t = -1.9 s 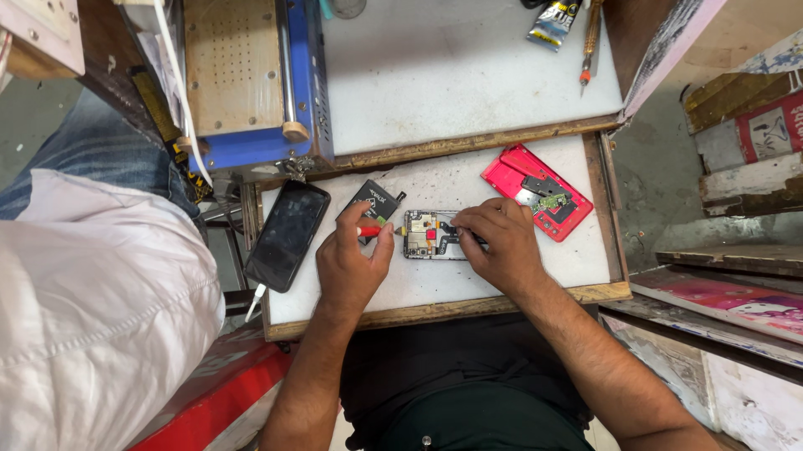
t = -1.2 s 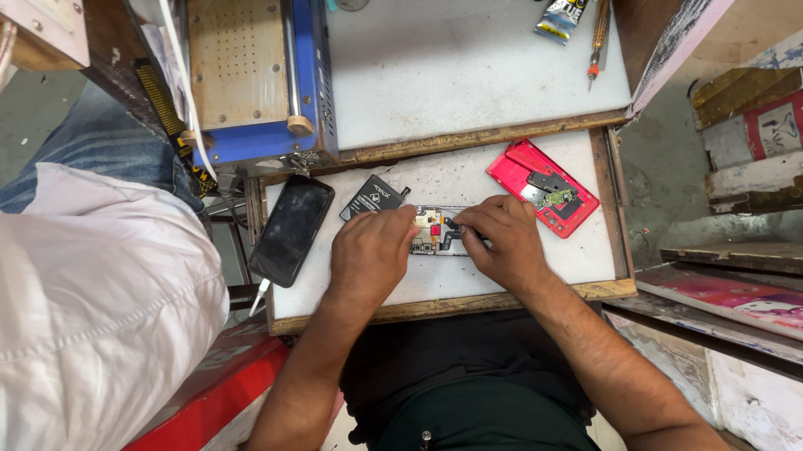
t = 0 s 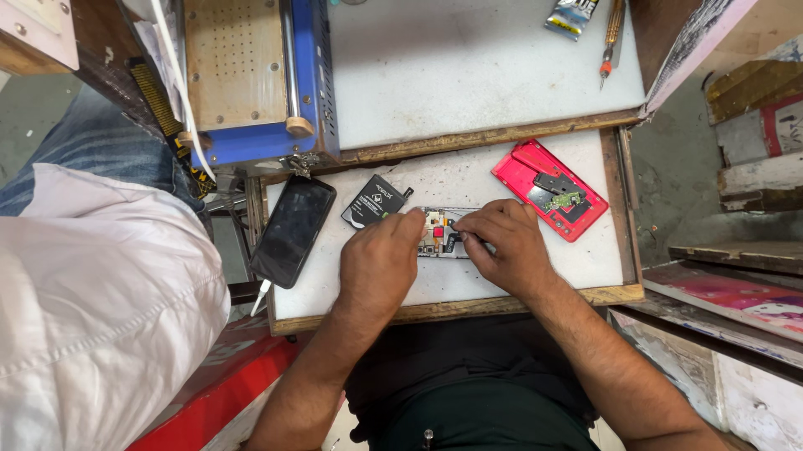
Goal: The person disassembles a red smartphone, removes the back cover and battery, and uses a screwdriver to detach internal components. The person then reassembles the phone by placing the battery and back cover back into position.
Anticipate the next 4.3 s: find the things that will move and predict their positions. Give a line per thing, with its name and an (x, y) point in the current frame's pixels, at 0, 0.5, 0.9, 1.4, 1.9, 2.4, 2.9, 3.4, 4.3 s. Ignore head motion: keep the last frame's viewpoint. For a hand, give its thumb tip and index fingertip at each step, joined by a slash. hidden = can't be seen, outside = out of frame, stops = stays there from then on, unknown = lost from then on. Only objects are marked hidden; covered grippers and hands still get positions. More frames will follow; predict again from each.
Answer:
red precision screwdriver: hidden hidden hidden hidden (414, 218) (396, 228) (376, 239) (397, 252) hidden
left hand: (421, 228)/(418, 214) (416, 224)/(416, 213) (417, 225)/(413, 212) (412, 224)/(412, 198) (417, 225)/(409, 206) (424, 226)/(411, 205) (393, 240)/(365, 209) (409, 253)/(399, 226) (406, 256)/(411, 234)

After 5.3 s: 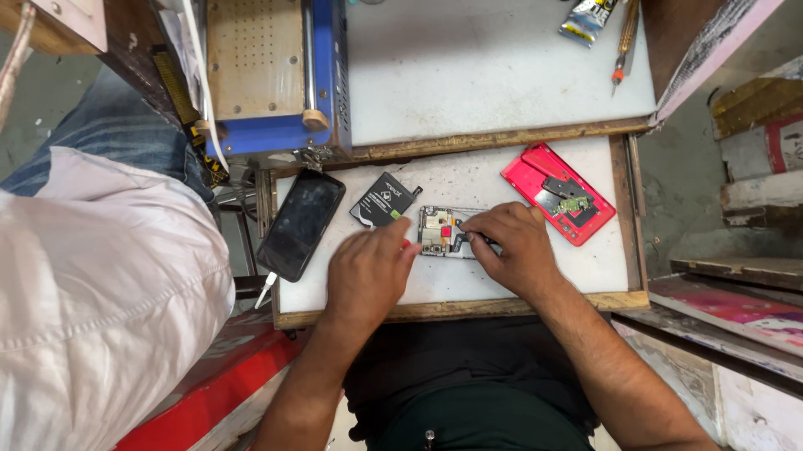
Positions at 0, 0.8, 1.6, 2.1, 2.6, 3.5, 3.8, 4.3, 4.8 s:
red precision screwdriver: (405, 244) (391, 245) (366, 240) (373, 242) (391, 221) (380, 229) (379, 227) (385, 221) (397, 232)
left hand: (421, 249)/(410, 229) (407, 246)/(390, 220) (376, 244)/(355, 208) (382, 240)/(369, 210) (420, 235)/(413, 227) (398, 230)/(402, 226) (393, 230)/(399, 218) (399, 224)/(377, 195) (410, 236)/(390, 206)
right hand: (473, 237)/(467, 229) (474, 237)/(467, 231) (423, 257)/(422, 214) (424, 256)/(430, 218) (424, 254)/(430, 216) (503, 237)/(520, 189) (530, 225)/(536, 178) (469, 237)/(459, 225) (453, 251)/(454, 232)

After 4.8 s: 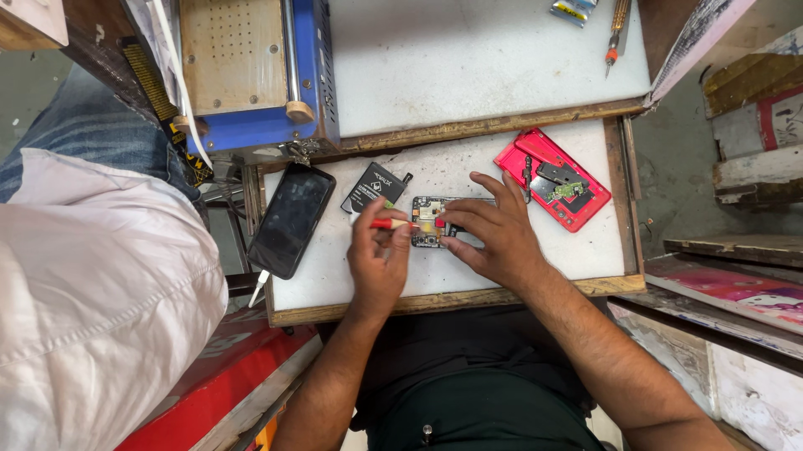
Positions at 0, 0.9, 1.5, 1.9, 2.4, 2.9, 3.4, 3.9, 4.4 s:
red precision screwdriver: (390, 224) (370, 227) (389, 202) (390, 206) (387, 208) (391, 206) (399, 205) (406, 195) hidden
left hand: (404, 228)/(382, 198) (389, 230)/(347, 203) (408, 204)/(376, 176) (409, 206)/(378, 183) (404, 207)/(375, 185) (408, 207)/(377, 183) (414, 207)/(396, 187) (424, 200)/(407, 173) (428, 202)/(421, 190)
right hand: (448, 242)/(449, 223) (562, 190)/(554, 176) (492, 244)/(476, 237) (464, 258)/(447, 250) (469, 245)/(454, 233) (455, 240)/(453, 206) (462, 230)/(464, 200) (472, 228)/(469, 206) (463, 233)/(458, 208)

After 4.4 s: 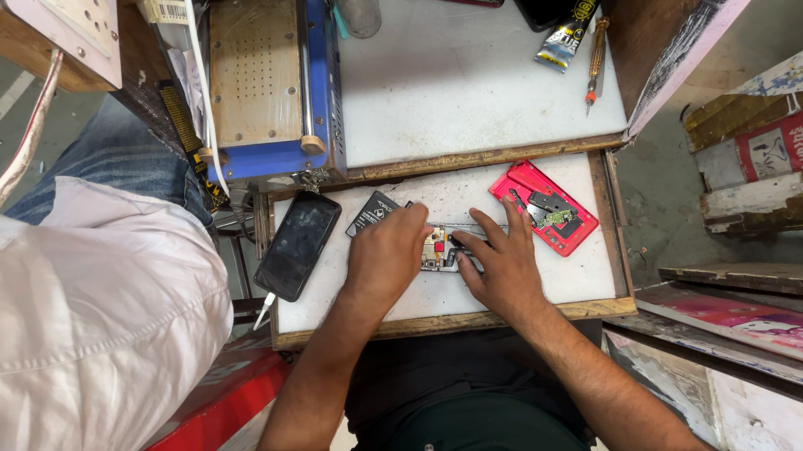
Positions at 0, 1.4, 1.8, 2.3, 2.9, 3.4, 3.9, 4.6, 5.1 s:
red precision screwdriver: hidden hidden hidden hidden hidden (407, 211) (407, 213) (410, 221) (412, 228)
left hand: (428, 228)/(421, 217) (424, 222)/(412, 213) (427, 225)/(427, 214) (424, 219)/(418, 210) (430, 217)/(417, 205) (418, 218)/(411, 194) (423, 220)/(405, 204) (422, 225)/(425, 199) (420, 229)/(416, 198)
right hand: (461, 258)/(456, 234) (461, 259)/(451, 226) (460, 259)/(456, 225) (457, 257)/(454, 225) (456, 255)/(453, 224) (456, 256)/(453, 225) (456, 249)/(448, 227) (445, 244)/(434, 228) (449, 241)/(440, 227)

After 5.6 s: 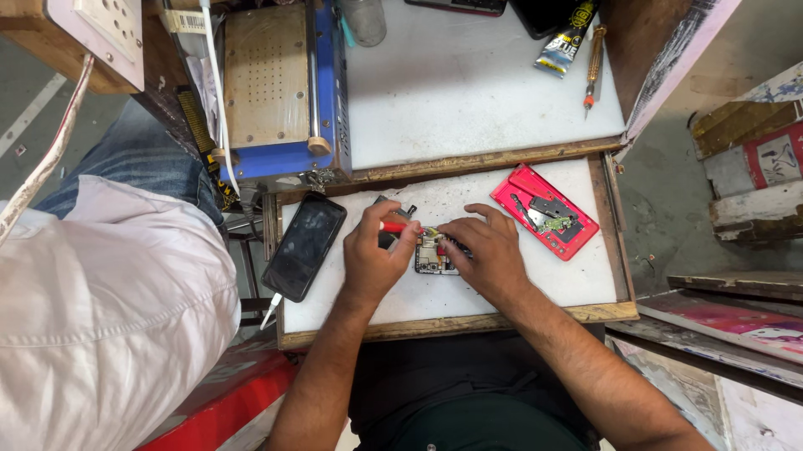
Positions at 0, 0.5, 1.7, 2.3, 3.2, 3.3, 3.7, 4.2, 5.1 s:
red precision screwdriver: (397, 228) (390, 230) (403, 226) (405, 227) (418, 224) (418, 221) (415, 218) stops
left hand: (416, 224)/(396, 204) (409, 223)/(386, 205) (423, 226)/(399, 205) (425, 225)/(403, 209) (431, 228)/(419, 205) (426, 226)/(421, 202) (428, 224)/(417, 200) (426, 223)/(416, 202) (424, 218)/(418, 190)
right hand: (446, 245)/(444, 229) (511, 219)/(508, 209) (474, 274)/(456, 266) (474, 269)/(456, 257) (475, 270)/(457, 258) unknown

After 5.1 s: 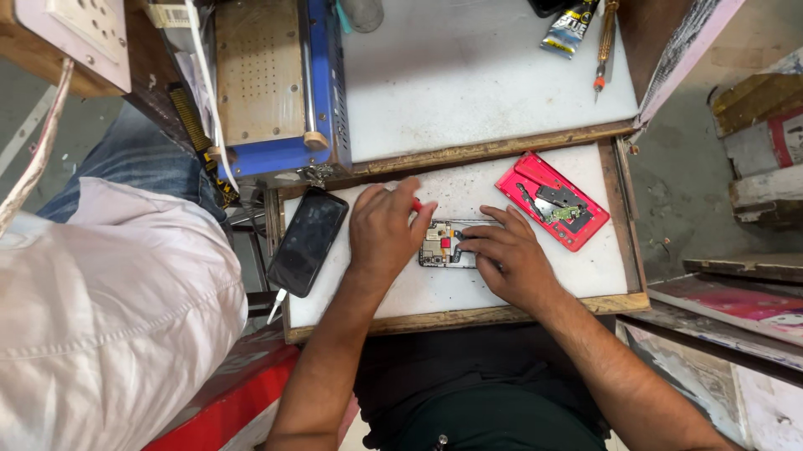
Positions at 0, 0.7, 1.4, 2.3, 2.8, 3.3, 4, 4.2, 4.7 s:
red precision screwdriver: (415, 205) (397, 209) (407, 226) (356, 234) (356, 231) (363, 232) (365, 232) (366, 232) (393, 240)
left hand: (428, 210)/(420, 182) (418, 207)/(393, 187) (434, 229)/(401, 206) (376, 229)/(341, 215) (376, 227)/(342, 212) (383, 228)/(350, 212) (385, 227)/(353, 211) (386, 227)/(355, 212) (413, 239)/(386, 218)
right hand: (482, 256)/(464, 247) (483, 256)/(465, 246) (469, 245)/(471, 236) (546, 202)/(544, 189) (447, 226)/(436, 216) (442, 222)/(439, 218) (438, 223)/(440, 218) (436, 224)/(440, 217) (563, 198)/(567, 192)

